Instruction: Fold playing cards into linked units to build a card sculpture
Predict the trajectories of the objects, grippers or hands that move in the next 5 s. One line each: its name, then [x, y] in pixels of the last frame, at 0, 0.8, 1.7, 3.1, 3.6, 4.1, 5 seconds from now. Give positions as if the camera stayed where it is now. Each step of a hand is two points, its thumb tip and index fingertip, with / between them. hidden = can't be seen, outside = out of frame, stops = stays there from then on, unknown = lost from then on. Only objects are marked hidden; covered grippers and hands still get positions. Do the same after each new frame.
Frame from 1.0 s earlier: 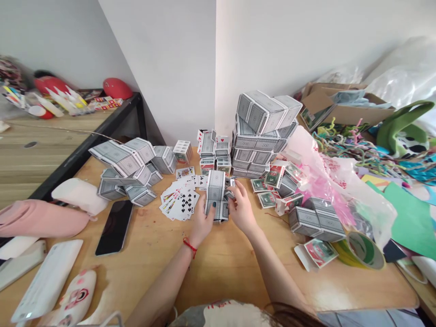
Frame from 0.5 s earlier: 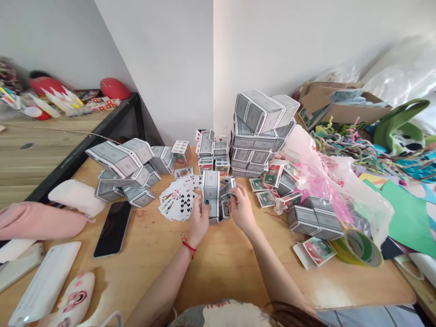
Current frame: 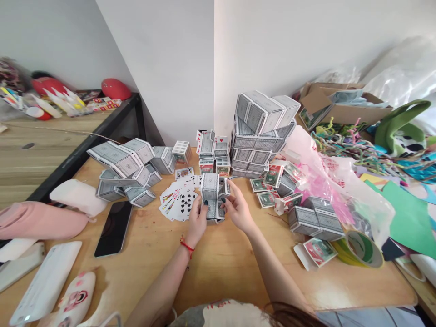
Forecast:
left hand: [206, 204]/[206, 195] [201, 184]/[205, 189] [208, 185]/[208, 190] [209, 184]/[211, 183] [207, 186]/[206, 193] [204, 185]/[207, 181] [207, 186]/[205, 192]
right hand: [226, 201]/[228, 181] [220, 205]/[223, 185] [225, 210]/[230, 191] [224, 212]/[228, 194] [221, 211]/[225, 192] stops

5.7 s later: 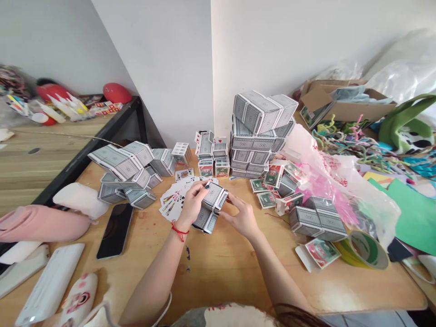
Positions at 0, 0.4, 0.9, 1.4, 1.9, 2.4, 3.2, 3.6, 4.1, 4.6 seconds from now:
left hand: [208, 191]/[205, 198] [209, 191]/[206, 198] [209, 191]/[205, 198] [210, 192]/[206, 200] [211, 193]/[207, 201] [210, 193]/[207, 201] [214, 194]/[216, 193] [213, 194]/[215, 194] [214, 194]/[217, 194] [210, 190]/[208, 195]

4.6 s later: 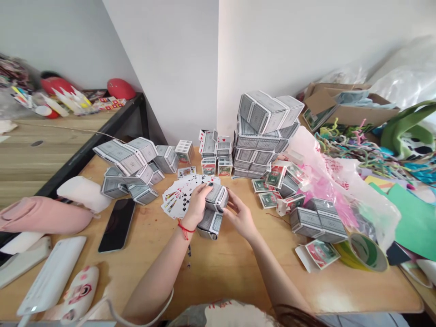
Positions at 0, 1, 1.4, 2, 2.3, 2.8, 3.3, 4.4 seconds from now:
folded gray playing-card unit: [213, 210] [222, 197] [220, 197] [220, 196] [219, 196] [220, 197] [219, 197] [217, 194]
left hand: [213, 187]/[211, 192] [218, 206]/[218, 195] [215, 206]/[214, 199] stops
right hand: [223, 210]/[228, 189] [228, 205]/[226, 195] [230, 205]/[226, 195] stops

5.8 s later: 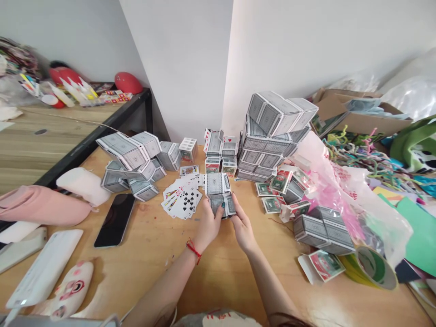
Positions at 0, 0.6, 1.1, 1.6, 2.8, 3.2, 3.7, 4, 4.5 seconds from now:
folded gray playing-card unit: [219, 194] [218, 195] [219, 195] [218, 196] [226, 216] [228, 216] [225, 212] [227, 205] [224, 205]
left hand: [221, 207]/[216, 198] [220, 206]/[216, 197] [220, 206]/[216, 199] [223, 208]/[220, 199] [218, 204]/[213, 190] [219, 209]/[219, 197] [215, 205]/[211, 189] [219, 208]/[210, 186] [215, 208]/[209, 189]
right hand: [232, 215]/[234, 195] [231, 216]/[233, 197] [225, 217]/[234, 197] [226, 218]/[228, 201] [231, 218]/[238, 203] [236, 219]/[239, 205] [235, 220]/[242, 202] [236, 217]/[245, 194] [236, 209]/[244, 191]

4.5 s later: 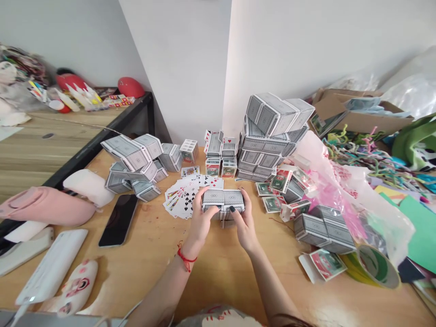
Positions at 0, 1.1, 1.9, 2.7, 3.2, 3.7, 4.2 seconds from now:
folded gray playing-card unit: [223, 204] [224, 212] [222, 215] [219, 216] stops
left hand: [215, 207]/[209, 189] [230, 206]/[231, 197] [223, 199]/[224, 198] [221, 200]/[223, 199] [219, 200]/[223, 203] [217, 200]/[217, 208] [217, 201]/[216, 207]
right hand: [235, 208]/[243, 190] [238, 202]/[236, 187] [235, 203]/[230, 190] [229, 209]/[223, 198] [229, 208]/[221, 198] [229, 207]/[220, 200] [224, 213]/[220, 200]

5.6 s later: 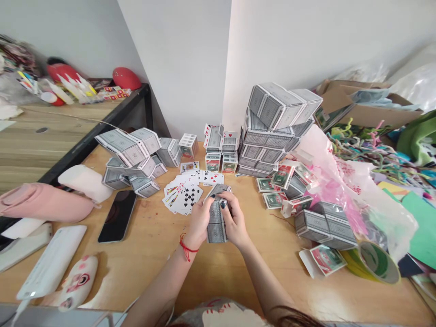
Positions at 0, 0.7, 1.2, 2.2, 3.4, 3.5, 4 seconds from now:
folded gray playing-card unit: [217, 214] [217, 215] [218, 214] [218, 210] [214, 201] [214, 200] [212, 205]
left hand: [215, 200]/[213, 207] [214, 201]/[212, 207] [217, 198]/[220, 198] [216, 197]/[217, 195] [215, 200]/[206, 189] [215, 201]/[206, 189] [210, 200]/[202, 191]
right hand: [225, 206]/[220, 197] [226, 206]/[218, 200] [227, 205]/[220, 195] [231, 215]/[221, 203] [222, 207]/[225, 189] [219, 208]/[224, 189] [224, 208]/[218, 193]

